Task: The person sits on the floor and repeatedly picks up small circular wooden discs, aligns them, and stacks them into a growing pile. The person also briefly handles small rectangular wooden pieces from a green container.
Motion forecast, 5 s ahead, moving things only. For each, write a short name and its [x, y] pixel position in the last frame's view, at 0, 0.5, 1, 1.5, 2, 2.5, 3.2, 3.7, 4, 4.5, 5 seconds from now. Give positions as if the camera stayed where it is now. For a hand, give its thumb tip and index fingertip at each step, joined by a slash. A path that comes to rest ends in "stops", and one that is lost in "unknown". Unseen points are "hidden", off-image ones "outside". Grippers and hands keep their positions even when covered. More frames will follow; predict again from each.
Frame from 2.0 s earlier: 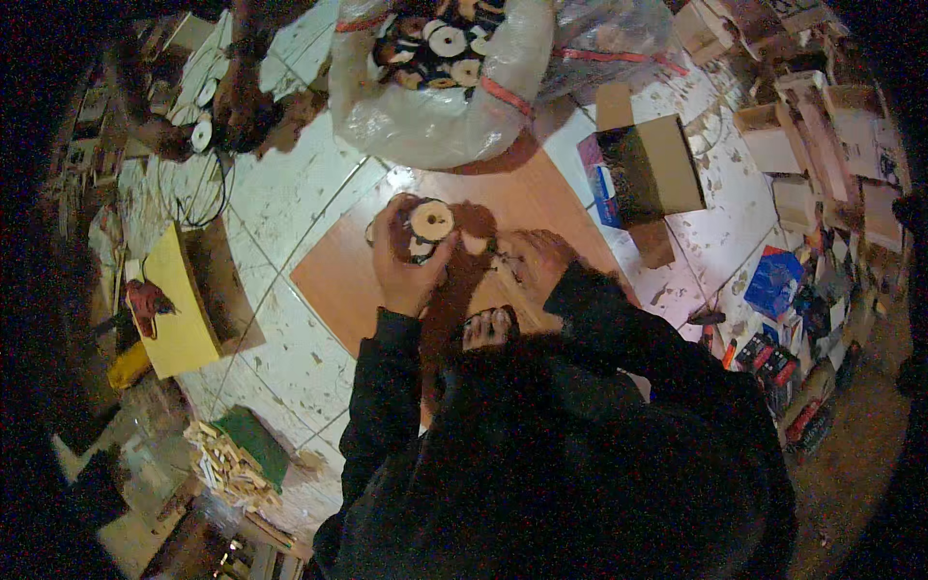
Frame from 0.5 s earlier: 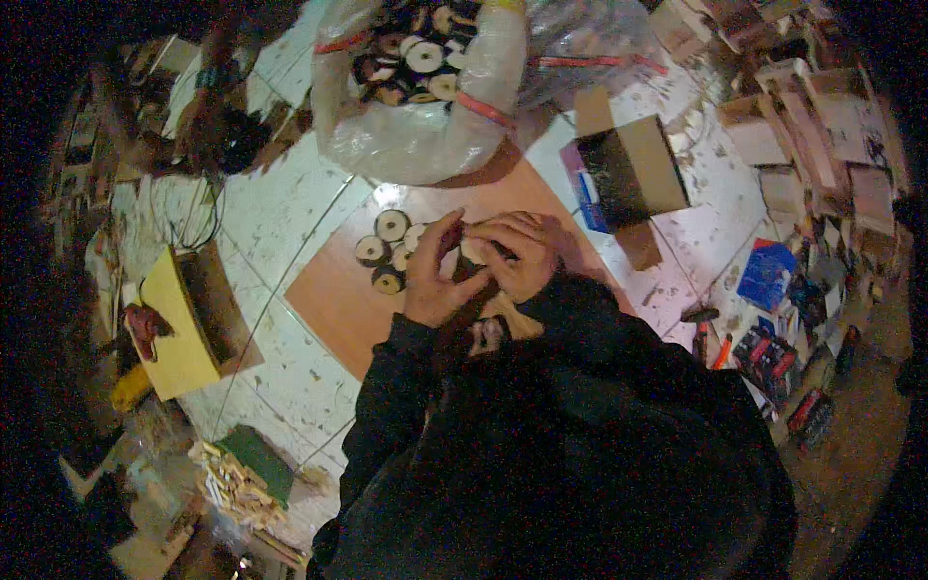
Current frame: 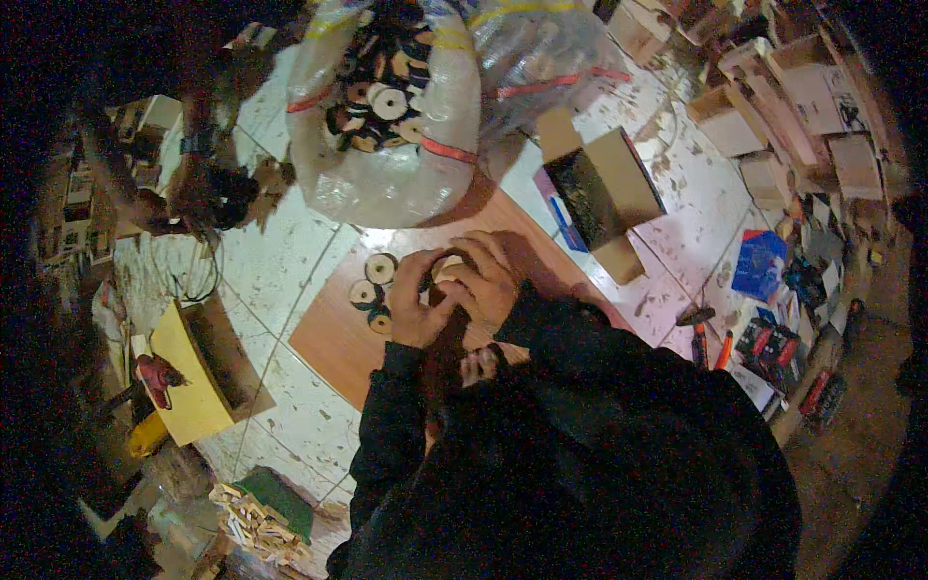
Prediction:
pale black-rimmed wooden disc: [448, 271] [413, 325] stops
whitish black-rimmed wooden disc: hidden hidden [427, 256] [455, 295] [431, 270] stops
tan black-rimmed wooden disc: hidden hidden hidden hidden hidden [379, 145] [426, 301] [386, 265] [392, 258] stops
tan black-rimmed wooden disc: hidden hidden hidden hidden hidden hidden hidden hidden hidden [414, 148] [435, 250]
left hand: [452, 282]/[435, 248] [393, 139]/[370, 113] [436, 278]/[399, 241] [467, 320]/[438, 271] [416, 247]/[401, 216] [389, 153]/[354, 128] [430, 322]/[417, 280] [397, 279]/[377, 272] [392, 182]/[375, 164] [421, 163]/[397, 150] [430, 277]/[423, 266]
right hand: [447, 284]/[450, 266] [499, 313]/[493, 304] [491, 263]/[493, 263] [472, 300]/[465, 291] [501, 297]/[496, 290] [509, 251]/[505, 240] [449, 297]/[436, 283] [488, 301]/[477, 276] [504, 321]/[496, 305] [494, 270]/[488, 257] [454, 247]/[458, 233]

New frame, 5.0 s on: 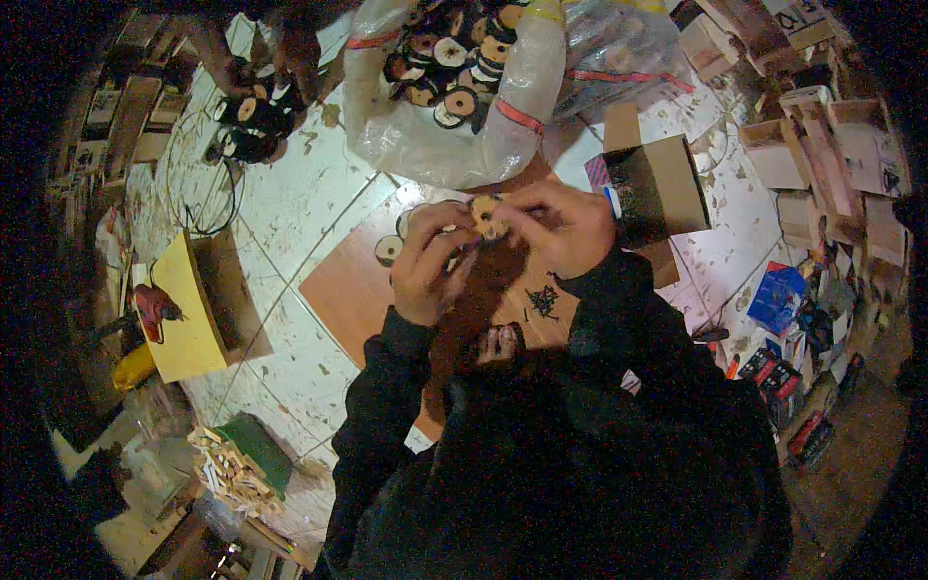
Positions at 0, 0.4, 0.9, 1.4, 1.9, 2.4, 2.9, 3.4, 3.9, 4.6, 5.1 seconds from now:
tan black-rimmed wooden disc: [487, 216] [440, 260] [424, 258] [409, 256] stops
brownish black-rimmed wooden disc: hidden hidden hidden [430, 133] [470, 244] [454, 251] [450, 256] [395, 239] [387, 224] [381, 216] [381, 216]
beige black-rimmed wooden disc: hidden hidden hidden hidden hidden hidden hidden hidden hidden [466, 140] [447, 212]
left hand: [473, 243]/[472, 230] [432, 285]/[425, 274] [433, 196]/[422, 186] [431, 133]/[418, 120] [472, 262]/[456, 232] [460, 265]/[446, 241] [450, 272]/[440, 251] [394, 252]/[386, 244] [366, 220]/[362, 225] [474, 144]/[459, 134] [414, 222]/[443, 209]
right hand: [507, 216]/[514, 203] [498, 290]/[487, 264] [535, 312]/[529, 302] [540, 273]/[535, 267] [493, 241]/[486, 225] [479, 263]/[473, 249] [471, 272]/[466, 259] [494, 273]/[504, 265] [514, 268]/[517, 264] [537, 250]/[542, 251] [511, 210]/[515, 205]

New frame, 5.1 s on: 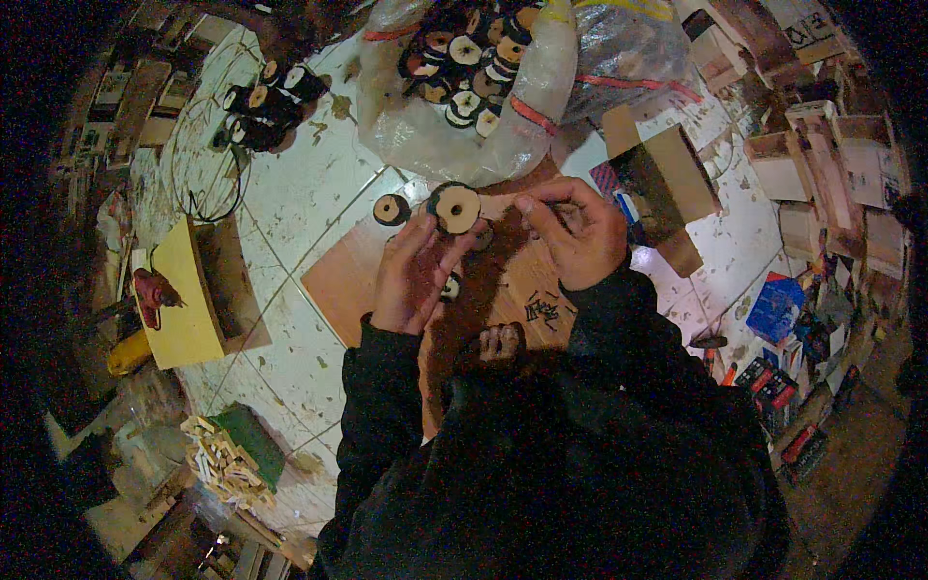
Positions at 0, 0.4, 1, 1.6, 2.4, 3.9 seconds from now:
beige black-rimmed wooden disc: [457, 207] [465, 250] [414, 244] [375, 240] stops
pale black-rimmed wooden disc: hidden hidden hidden [458, 126] [390, 214] [390, 224]
left hand: [423, 215]/[452, 204] [439, 258]/[448, 258] [379, 193]/[360, 184] [473, 149]/[442, 116] [411, 230]/[385, 219] [487, 289]/[472, 247]
right hand: [521, 207]/[525, 203] [476, 277]/[468, 255] [535, 246]/[531, 237] [557, 210]/[565, 205] [533, 259]/[522, 242] [491, 269]/[488, 256]

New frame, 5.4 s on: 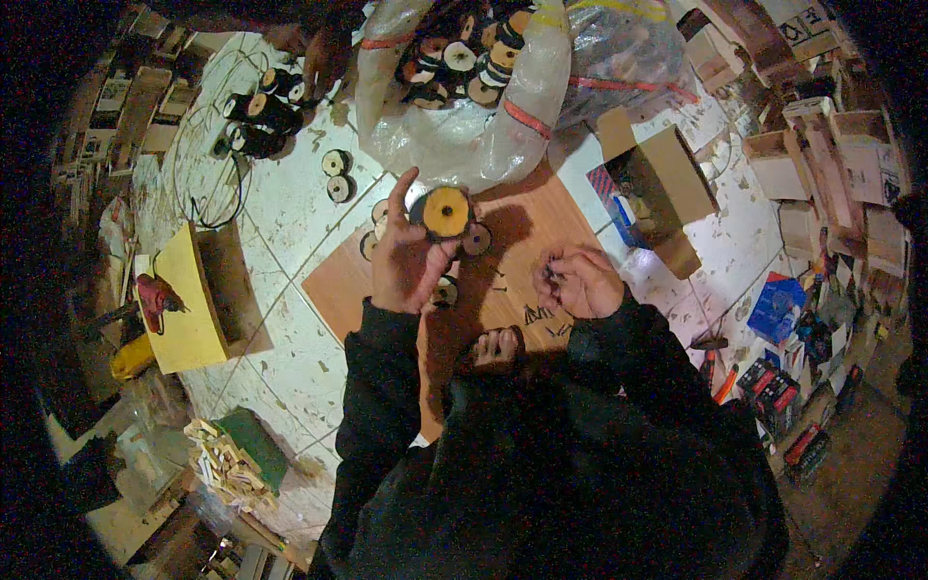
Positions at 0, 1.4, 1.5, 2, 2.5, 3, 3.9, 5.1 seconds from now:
yellow black-rimmed wooden disc: [445, 212] [474, 293] [486, 299] [499, 304] [502, 312] [445, 247] stops
left hand: [415, 228]/[425, 180] [484, 320]/[464, 291] [491, 324]/[470, 297] [502, 331]/[483, 305] [504, 331]/[484, 307] [438, 258]/[419, 240] [481, 317]/[471, 279] [502, 63]/[462, 67]
right hand: [552, 266]/[542, 261] [515, 287]/[521, 284] [514, 285]/[517, 279] [512, 284]/[512, 280] [497, 303]/[503, 296] [564, 216]/[577, 209] [491, 279]/[503, 280] [553, 273]/[545, 262]

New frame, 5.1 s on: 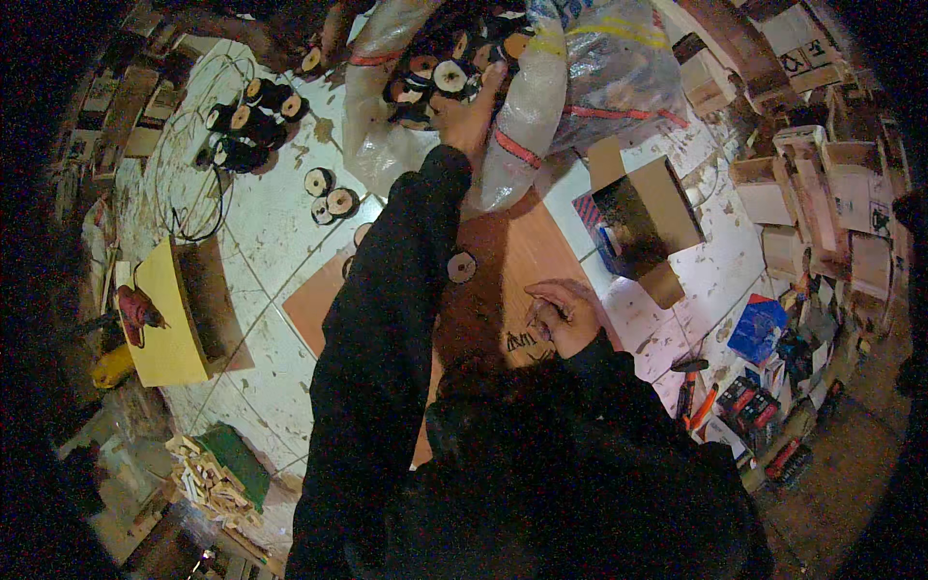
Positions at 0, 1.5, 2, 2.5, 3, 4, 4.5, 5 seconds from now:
grayish black-rimmed wooden disc: hidden [429, 205] [441, 307] [454, 324] [410, 279] stops
mottled black-rimmed wooden disc: hidden hidden hidden hidden hidden [446, 338] [429, 352] [376, 287]
bunch of black-rimmed wooden discs: hidden [424, 239] [438, 340] [437, 363] [400, 373] [443, 380] [426, 373] [361, 313]
left hand: [493, 84]/[451, 85] [395, 231]/[424, 204] [432, 323]/[434, 300] [440, 351]/[441, 330] [379, 360]/[400, 347] [440, 349]/[428, 304] [447, 367]/[420, 325] [369, 302]/[343, 283]
right hand: [537, 301]/[529, 290] [525, 245]/[534, 232] [471, 319]/[476, 310] [465, 341]/[464, 318] [429, 267]/[435, 252] [463, 314]/[465, 307] [444, 353]/[443, 339] [516, 331]/[510, 304]

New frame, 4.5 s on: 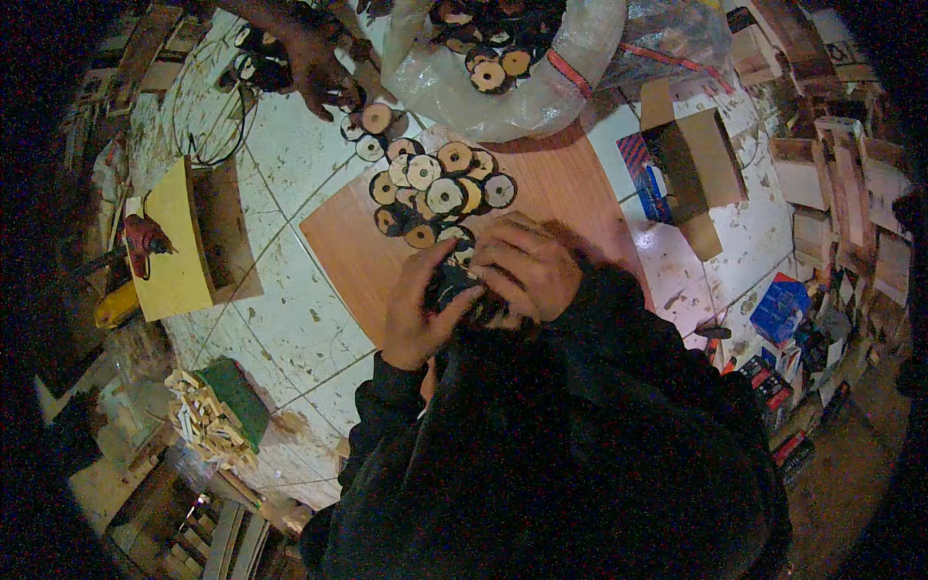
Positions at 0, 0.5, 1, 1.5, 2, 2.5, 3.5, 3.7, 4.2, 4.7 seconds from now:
mottled black-rimmed wooden disc: [461, 270] [404, 203] [412, 211] [412, 211] [412, 211] [412, 211] [412, 211] [412, 207] [435, 237] [400, 204]
orange black-rimmed wooden disc: hidden hidden hidden [478, 262] [494, 294] [498, 299] [486, 230] stops
bunch of black-rimmed wooden discs: [452, 296] [384, 232] [403, 294] [469, 304] [478, 327] [481, 327] [404, 246] [402, 243] [411, 295] [383, 261]
left hand: [475, 292]/[451, 243] [395, 220]/[368, 201] [378, 268]/[412, 258] [459, 256]/[474, 260] [480, 282]/[491, 282] [486, 280]/[496, 298] [410, 224]/[403, 222] [407, 215]/[399, 213] [410, 253]/[419, 249] [373, 227]/[382, 225]
right hand: [477, 272]/[477, 256] [546, 268]/[543, 238] [555, 277]/[554, 268] [501, 262]/[503, 251] [506, 286]/[501, 275] [507, 291]/[503, 283] [498, 233]/[500, 218] [501, 223]/[503, 207] [443, 247]/[439, 220] [488, 229]/[485, 220]

